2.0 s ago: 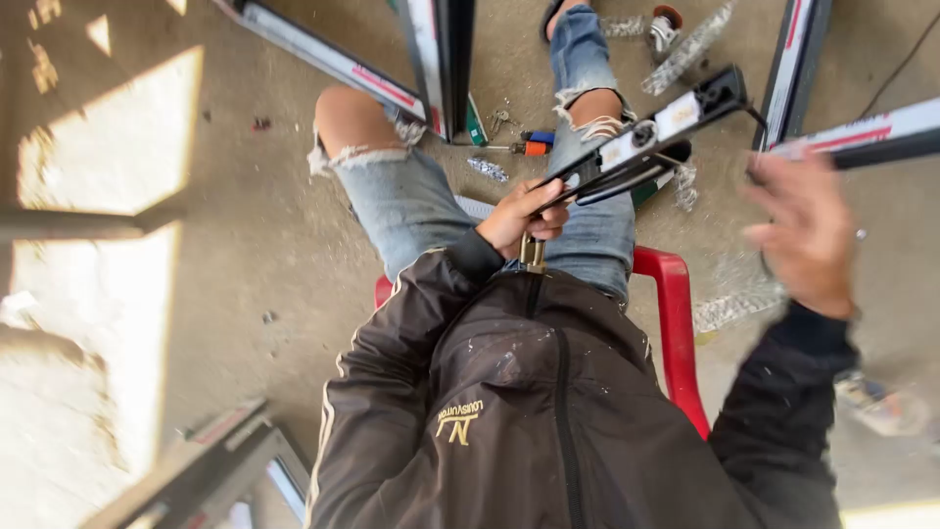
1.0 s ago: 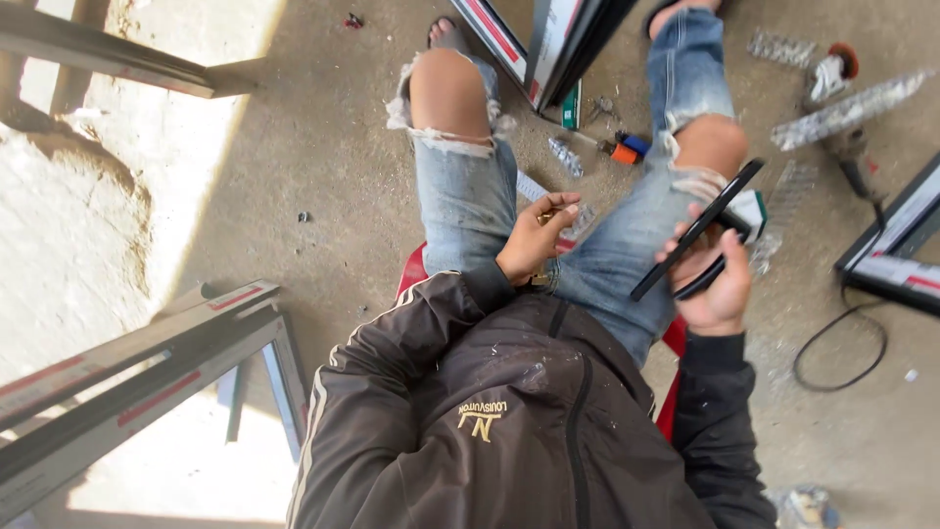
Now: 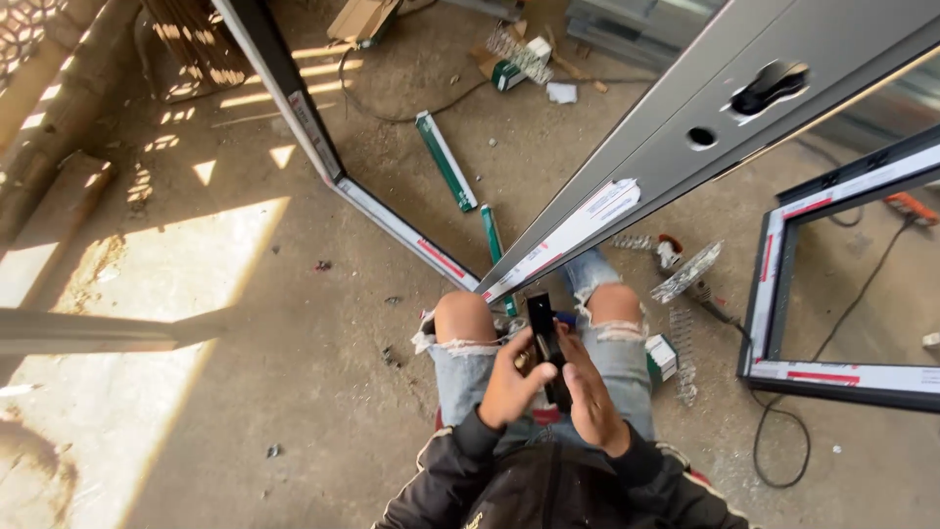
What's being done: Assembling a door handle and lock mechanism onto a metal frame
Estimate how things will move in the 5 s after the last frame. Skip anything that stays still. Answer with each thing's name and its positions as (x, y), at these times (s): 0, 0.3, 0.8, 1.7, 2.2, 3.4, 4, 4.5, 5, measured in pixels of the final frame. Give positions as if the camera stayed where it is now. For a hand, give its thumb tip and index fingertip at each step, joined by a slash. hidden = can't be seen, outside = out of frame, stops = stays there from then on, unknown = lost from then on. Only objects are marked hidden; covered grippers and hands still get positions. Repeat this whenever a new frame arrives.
black lever door handle with backplate: (546, 350) (504, 353) (574, 336) (602, 379) (611, 366) (521, 337) (522, 327) (518, 327) (498, 363)
brass lock cylinder: hidden hidden hidden (526, 405) (537, 407) (484, 417) (477, 411) (497, 405) (513, 403)
left hand: (556, 372)/(556, 333) (488, 361)/(518, 309) (597, 391)/(578, 376) (485, 366)/(513, 353) (507, 381)/(518, 360) (498, 431)/(486, 411) (486, 420)/(481, 411) (503, 414)/(491, 402) (523, 410)/(513, 398)
right hand: (573, 370)/(556, 330) (539, 400)/(524, 361) (600, 370)/(580, 381) (556, 428)/(575, 418) (560, 429)/(585, 411) (496, 402)/(519, 384) (500, 391)/(515, 376) (539, 362)/(511, 373) (519, 408)/(510, 383)

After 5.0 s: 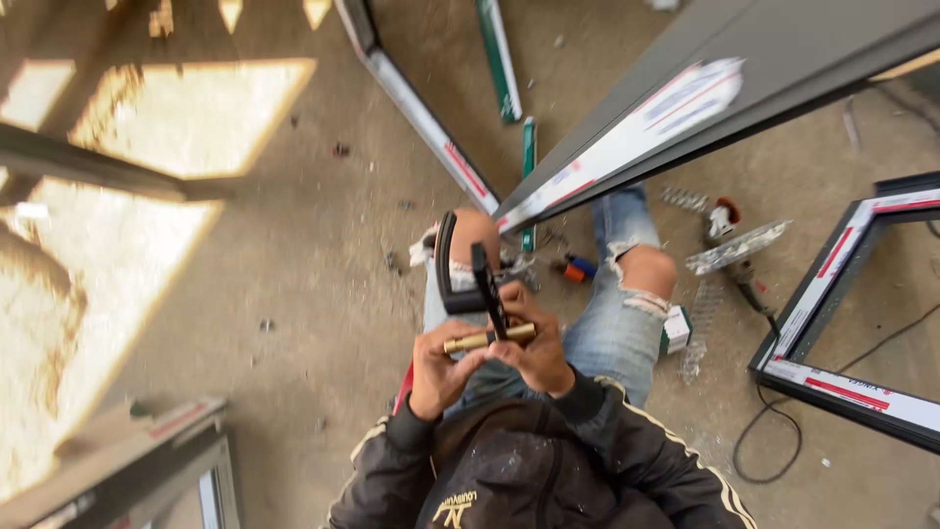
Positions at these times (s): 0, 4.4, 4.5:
brass lock cylinder: (488, 339) outside outside
left hand: (497, 350)/(489, 334) (721, 18)/outside (718, 16)/outside

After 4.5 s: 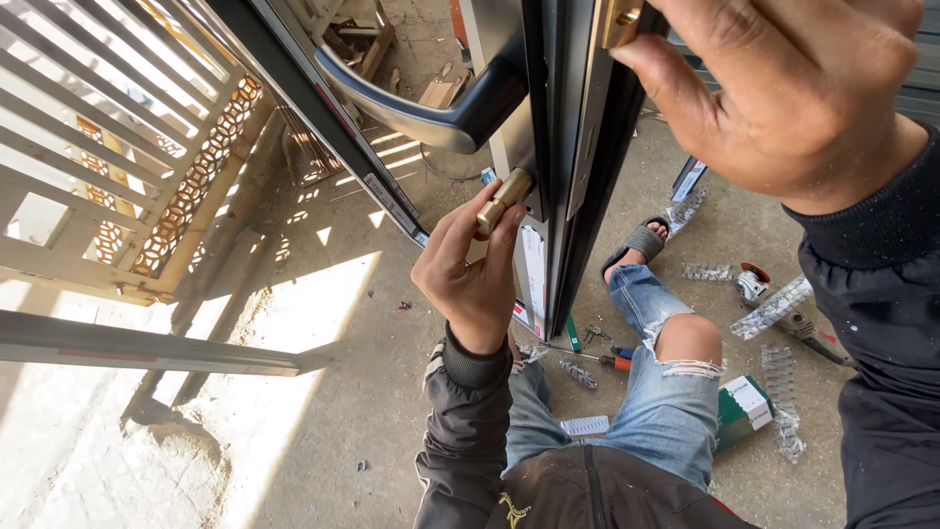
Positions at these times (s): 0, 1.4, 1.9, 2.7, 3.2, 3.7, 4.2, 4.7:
brass lock cylinder: (504, 200) (512, 201) (508, 206) (503, 215) (499, 215) (488, 215) (438, 237) (436, 235)
left hand: (517, 206)/(492, 190) (518, 206)/(497, 184) (514, 204)/(490, 179) (518, 206)/(495, 184) (523, 205)/(491, 184) (496, 221)/(462, 202) (442, 234)/(424, 243) (439, 238)/(419, 237)
right hand: (616, 51)/outside (583, 156)/(571, 183) (583, 157)/(570, 190) (582, 159)/(572, 188) (568, 169)/(564, 194) (540, 236)/(541, 209) (545, 245)/(538, 150) (541, 245)/(539, 152)

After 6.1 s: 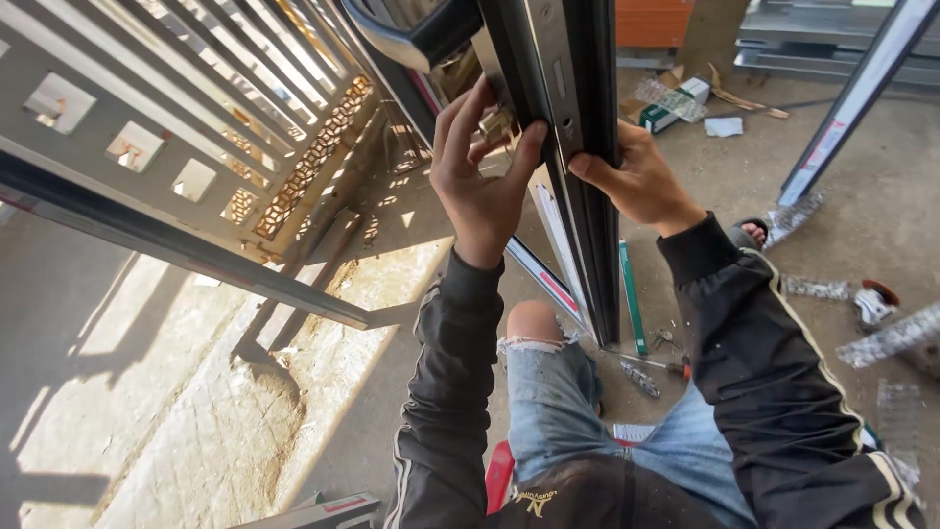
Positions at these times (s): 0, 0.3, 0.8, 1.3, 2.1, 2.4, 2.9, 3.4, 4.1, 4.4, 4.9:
green and white handle lock box: (838, 448) (838, 448) (838, 448) (838, 448) (838, 448) (838, 448) (815, 458) (870, 442) (686, 385) (687, 389) (675, 370)
left hand: (537, 126)/(481, 81) (550, 133)/(481, 94) (424, 224)/(399, 209) (619, 397)/(608, 401) (624, 408)/(597, 416) (613, 407)/(588, 412) (590, 407)/(569, 397) (653, 387)/(644, 381) (707, 416)/(656, 329) (675, 394)/(670, 335) (685, 408)/(642, 319)
right hand: (573, 165)/(563, 144) (695, 237)/(700, 164) unknown

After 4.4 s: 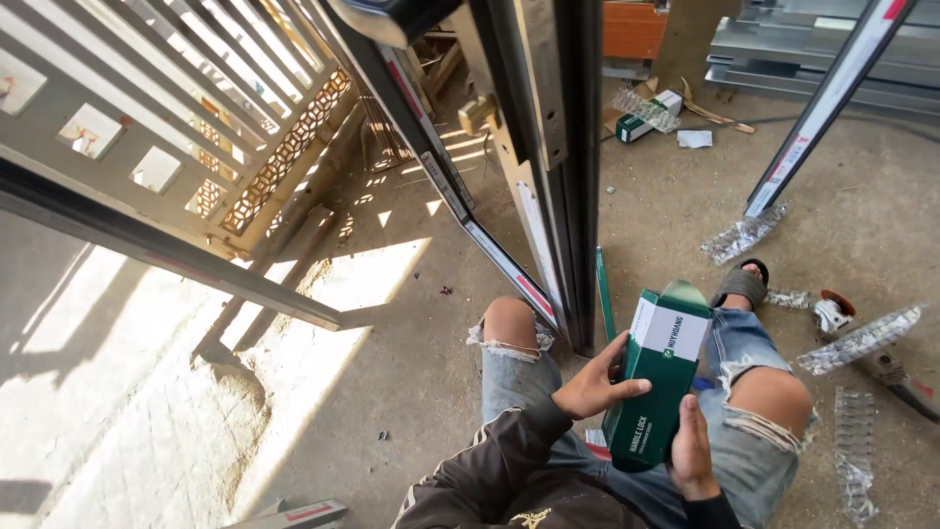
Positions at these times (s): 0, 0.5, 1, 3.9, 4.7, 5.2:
green and white handle lock box: (656, 379) (650, 364) (646, 365) hidden hidden (601, 214)
black lever door handle with backplate: hidden hidden (658, 356) (821, 341) (737, 288) (712, 251)
clear plastic handle bag: hidden hidden hidden (826, 341) (737, 268) (711, 231)
small white printed leaflet: hidden hidden hidden (629, 434) (625, 299) (623, 224)
left hand: (646, 382)/(642, 328) (655, 395)/(616, 312) (601, 383)/(612, 325) (625, 455)/(628, 425) (680, 470)/(666, 440) (683, 302)/(670, 287)
right hand: (692, 396)/(668, 378) (659, 387)/(666, 360) (679, 389)/(735, 337) (872, 333)/(856, 328) (733, 292)/(746, 297) (710, 270)/(707, 269)

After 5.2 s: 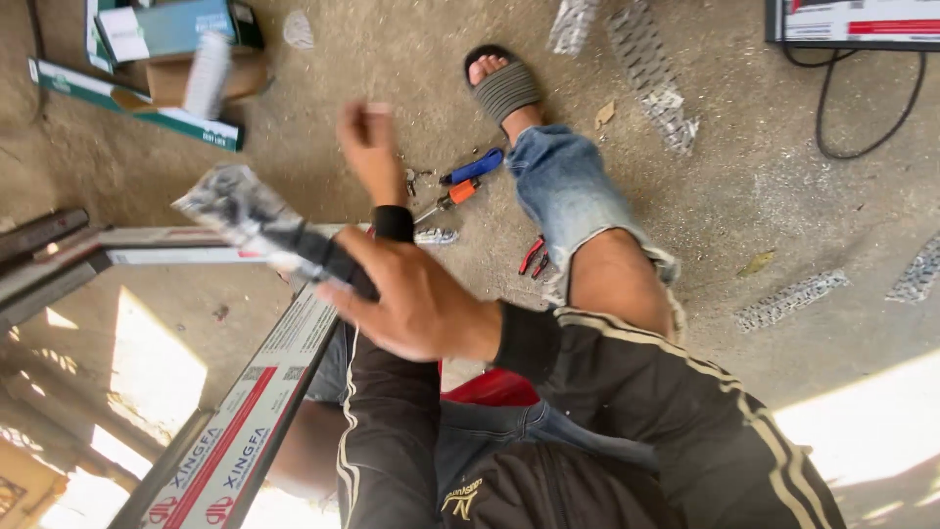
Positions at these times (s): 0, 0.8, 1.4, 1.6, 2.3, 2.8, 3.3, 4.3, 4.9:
black lever door handle with backplate: (294, 242) (404, 270) (379, 315) (377, 259) (518, 392) (435, 227) (445, 149) outside (342, 368)
clear plastic handle bag: (250, 213) (387, 255) (355, 314) (320, 249) (538, 410) (655, 226) (596, 336) outside hidden
small white printed leaflet: (207, 73) outside outside outside outside outside outside outside hidden
clear printed plastic sleeve: (652, 76) (676, 53) (228, 90) (151, 136) (151, 136) (151, 136) (151, 136) (151, 136) hidden
left hand: (385, 110)/(355, 101) (590, 91)/(591, 88) (278, 117)/(228, 142) (348, 188)/(387, 191) (449, 288)/(485, 257) (413, 243)/(429, 242) (428, 181)/(454, 183) outside (318, 397)/(363, 353)
right hand: (325, 301)/(325, 270) (471, 290)/(457, 275) (415, 345)/(424, 320) (382, 279)/(395, 242) outside (938, 210)/(887, 227) (460, 198)/(458, 179) outside (398, 346)/(377, 352)

